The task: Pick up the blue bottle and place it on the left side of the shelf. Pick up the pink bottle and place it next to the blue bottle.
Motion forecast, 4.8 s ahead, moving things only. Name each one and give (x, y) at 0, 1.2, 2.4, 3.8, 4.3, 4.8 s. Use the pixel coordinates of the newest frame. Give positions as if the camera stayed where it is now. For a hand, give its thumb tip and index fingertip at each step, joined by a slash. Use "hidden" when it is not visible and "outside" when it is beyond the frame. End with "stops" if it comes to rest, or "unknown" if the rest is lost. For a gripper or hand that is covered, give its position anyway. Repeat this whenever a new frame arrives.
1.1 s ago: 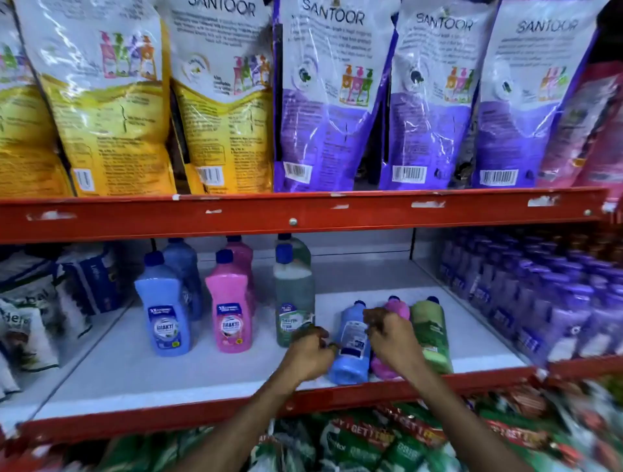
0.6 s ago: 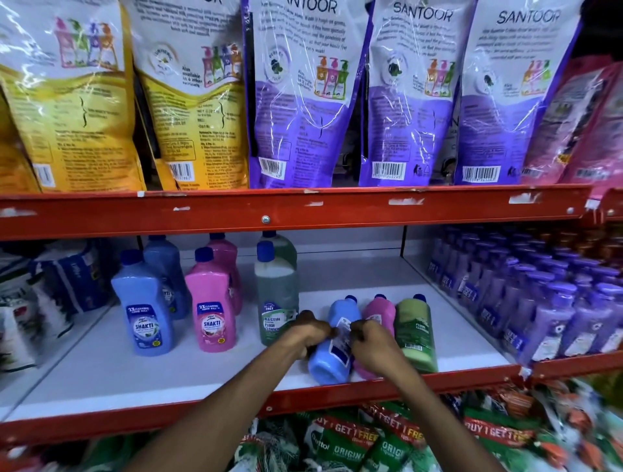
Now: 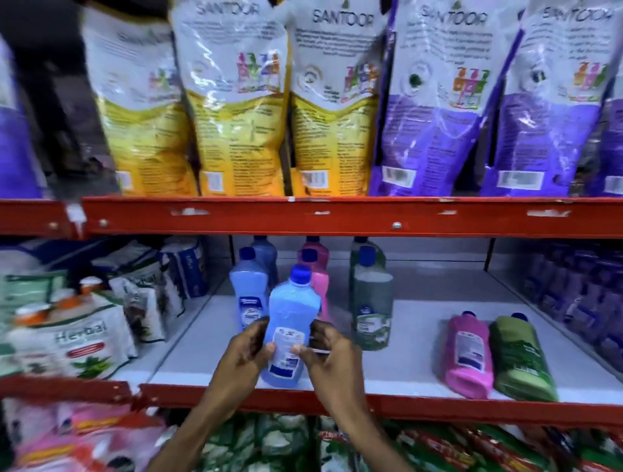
blue Shakti cleaner bottle: (290, 329) (242, 325) (239, 330) stops
pink Shakti cleaner bottle: (469, 355) (469, 355) (470, 354) (315, 323) (312, 325) (310, 331)
left hand: (278, 342)/(282, 319) (245, 354)/(224, 329) (473, 351)/(459, 363) (294, 354)/(300, 339) (319, 358)/(295, 327) (316, 364)/(295, 333)
right hand: (295, 349)/(298, 323) (265, 346)/(258, 326) (498, 383)/(484, 363) (330, 344)/(331, 323) (331, 354)/(325, 329) (326, 361)/(329, 334)

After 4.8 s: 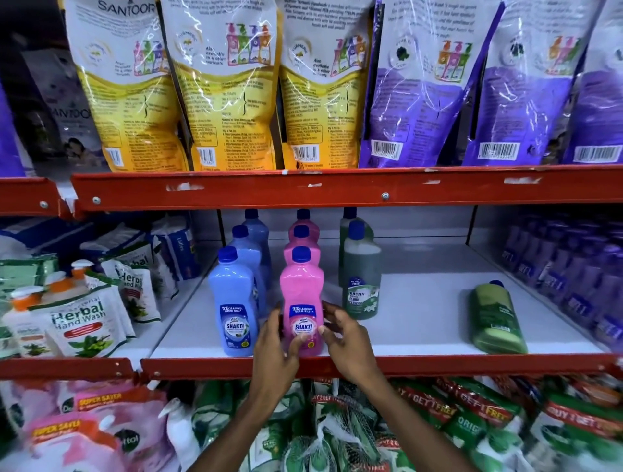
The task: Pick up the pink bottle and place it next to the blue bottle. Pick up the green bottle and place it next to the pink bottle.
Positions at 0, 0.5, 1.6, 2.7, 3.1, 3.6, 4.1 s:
green floor cleaner bottle: (496, 318) (496, 318) (380, 293) (371, 299) (371, 300) (370, 294) (369, 300)
left hand: (308, 331)/(288, 304) (435, 324)/(425, 283) (370, 334)/(365, 300) (380, 328)/(353, 308) (350, 338)/(329, 319) (326, 335)/(286, 314) (310, 339)/(267, 314)
right hand: (318, 328)/(319, 303) (465, 314)/(477, 283) (398, 322)/(404, 297) (390, 323)/(383, 301) (376, 338)/(402, 299) (344, 334)/(380, 304) (349, 331)/(396, 301)

